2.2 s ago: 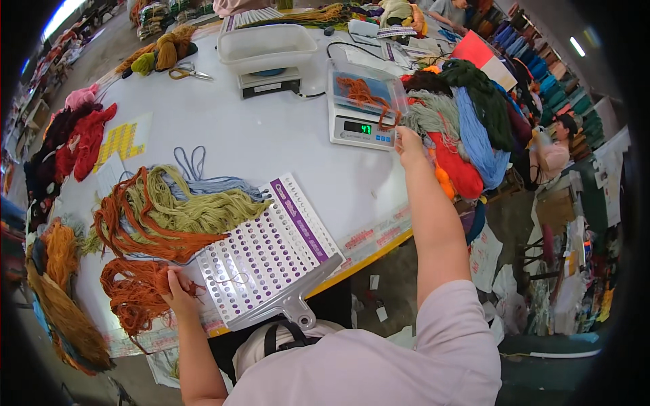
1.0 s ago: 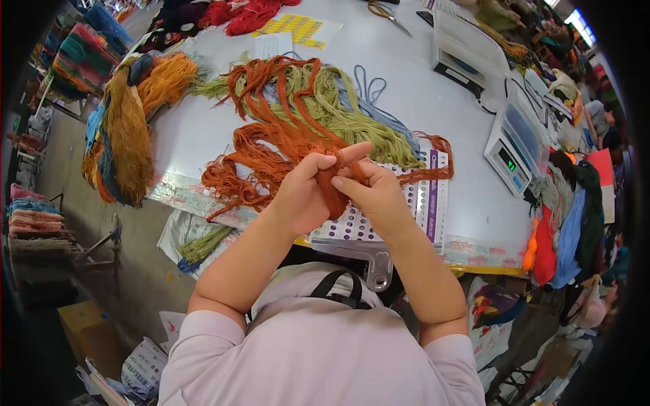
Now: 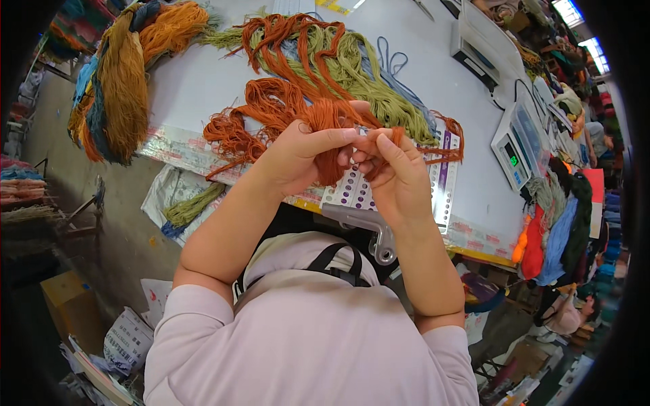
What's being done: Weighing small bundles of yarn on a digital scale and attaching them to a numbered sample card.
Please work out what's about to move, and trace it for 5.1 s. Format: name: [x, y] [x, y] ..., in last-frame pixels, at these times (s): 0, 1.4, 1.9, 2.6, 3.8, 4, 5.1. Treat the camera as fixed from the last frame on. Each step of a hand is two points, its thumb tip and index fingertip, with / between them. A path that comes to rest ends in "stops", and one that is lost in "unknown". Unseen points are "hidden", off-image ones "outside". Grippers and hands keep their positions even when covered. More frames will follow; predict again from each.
large rust-orange yarn skein: [269, 117] [258, 131] [268, 122] [277, 123] [203, 112] [232, 82] [266, 104]
small rust-orange yarn bundle: [437, 152] [481, 169] [473, 198] [448, 189] [546, 259] [538, 248] [467, 178]
left hand: [347, 130]/[362, 110] [192, 91]/[194, 98] [350, 114]/[385, 113] [359, 123]/[401, 124] [126, 62]/[124, 66] [313, 66]/[322, 65] [376, 110]/[370, 108]
right hand: [388, 140]/[378, 136] [546, 182]/[544, 177] [421, 145]/[409, 140] [362, 155]/[364, 153] [604, 266]/[601, 262] [517, 173]/[508, 167] [406, 150]/[408, 140]

